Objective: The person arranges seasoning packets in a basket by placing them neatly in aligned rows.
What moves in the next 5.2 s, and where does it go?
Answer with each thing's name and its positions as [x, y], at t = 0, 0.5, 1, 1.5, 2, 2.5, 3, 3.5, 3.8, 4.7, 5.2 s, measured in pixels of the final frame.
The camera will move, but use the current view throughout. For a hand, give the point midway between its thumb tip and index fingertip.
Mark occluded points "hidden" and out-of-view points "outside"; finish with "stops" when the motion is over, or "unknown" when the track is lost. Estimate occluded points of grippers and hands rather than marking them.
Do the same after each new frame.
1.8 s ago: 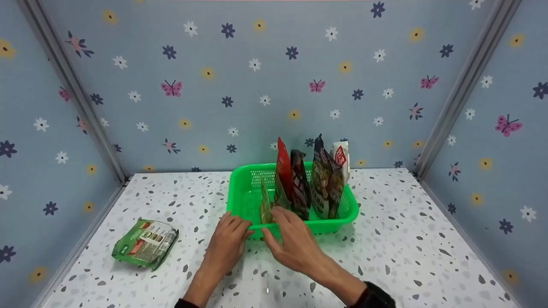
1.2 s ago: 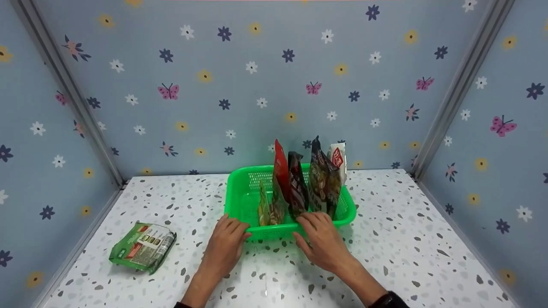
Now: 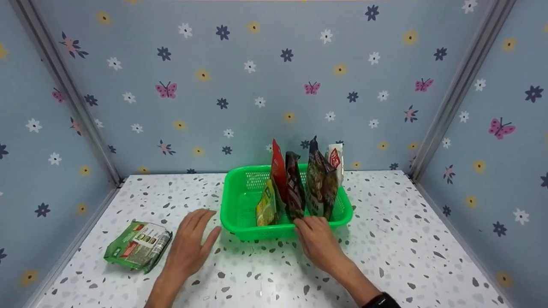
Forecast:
green and orange soup seasoning packet: [139, 246] [145, 244] [143, 246] [142, 245] [146, 236] [169, 222] [214, 220] [258, 228] [270, 229] [276, 228] [286, 220]
left hand: [211, 216] [136, 222] [123, 233] [121, 232] [127, 221] [158, 209] [207, 207] [250, 213] [262, 214] [267, 212] [271, 209]
right hand: [287, 222] [287, 222] [287, 222] [288, 222] [287, 222] [287, 222] [287, 222] [292, 212] [298, 203] [287, 220] [298, 212]

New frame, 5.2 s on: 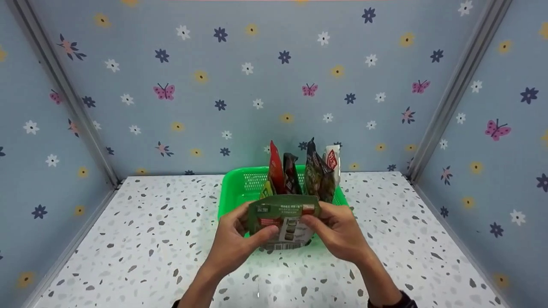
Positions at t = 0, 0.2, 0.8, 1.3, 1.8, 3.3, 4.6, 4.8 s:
green and orange soup seasoning packet: [283, 222] [290, 217] [293, 215] [292, 212] [283, 201] [288, 207] [314, 198] [313, 198]
left hand: [268, 210] [274, 214] [281, 222] [280, 218] [270, 211] [280, 219] [265, 223] [249, 219]
right hand: [295, 214] [301, 209] [306, 206] [303, 202] [302, 194] [291, 209] [320, 199] [320, 200]

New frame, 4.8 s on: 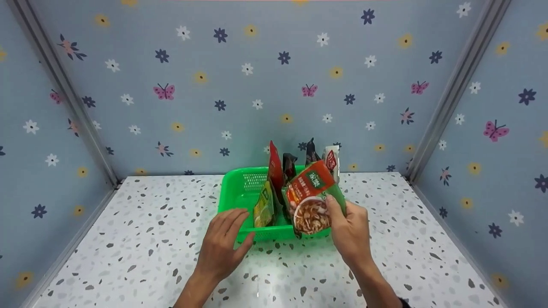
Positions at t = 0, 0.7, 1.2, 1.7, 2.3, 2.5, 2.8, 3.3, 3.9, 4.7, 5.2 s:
green and orange soup seasoning packet: [312, 198] [305, 203] [281, 204] [261, 193] [248, 197] [247, 199] [246, 200] [245, 201] [243, 202] [239, 199] [238, 198]
left hand: [248, 218] [239, 227] stops
right hand: [319, 200] [309, 205] [289, 207] [266, 188] [249, 191] [248, 192] [245, 192] [244, 197] [241, 197] [234, 201] [231, 201]

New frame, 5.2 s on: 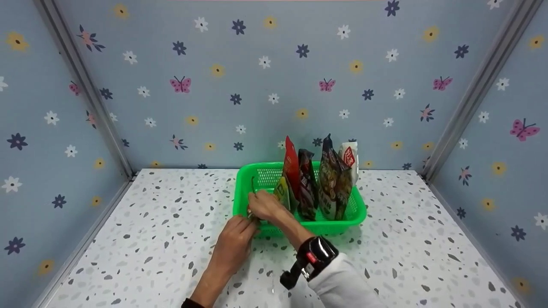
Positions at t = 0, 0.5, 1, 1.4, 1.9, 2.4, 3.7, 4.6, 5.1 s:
small yellow-green seasoning packet: [283, 192] [283, 192] [283, 192] [283, 192] [283, 192] [283, 192] [283, 192] [278, 201] [272, 200]
right hand: [247, 196] [250, 193] [247, 195] [247, 196] [246, 198] [249, 198] [244, 199] [273, 198] [267, 201]

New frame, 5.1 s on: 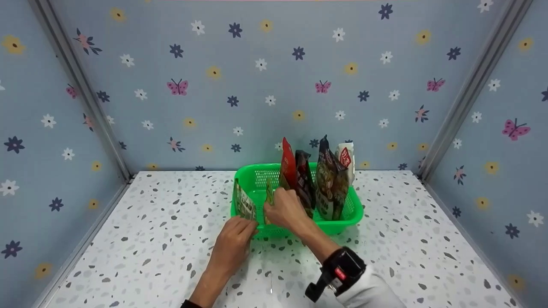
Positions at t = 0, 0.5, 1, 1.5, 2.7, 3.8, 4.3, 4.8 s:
small yellow-green seasoning packet: [269, 199] [264, 202] [257, 201] [256, 201] [258, 208] [259, 210] [259, 202] [258, 201]
right hand: [265, 201] [257, 198] [251, 198] [252, 198] [251, 188] [252, 193] [255, 194] [254, 197]

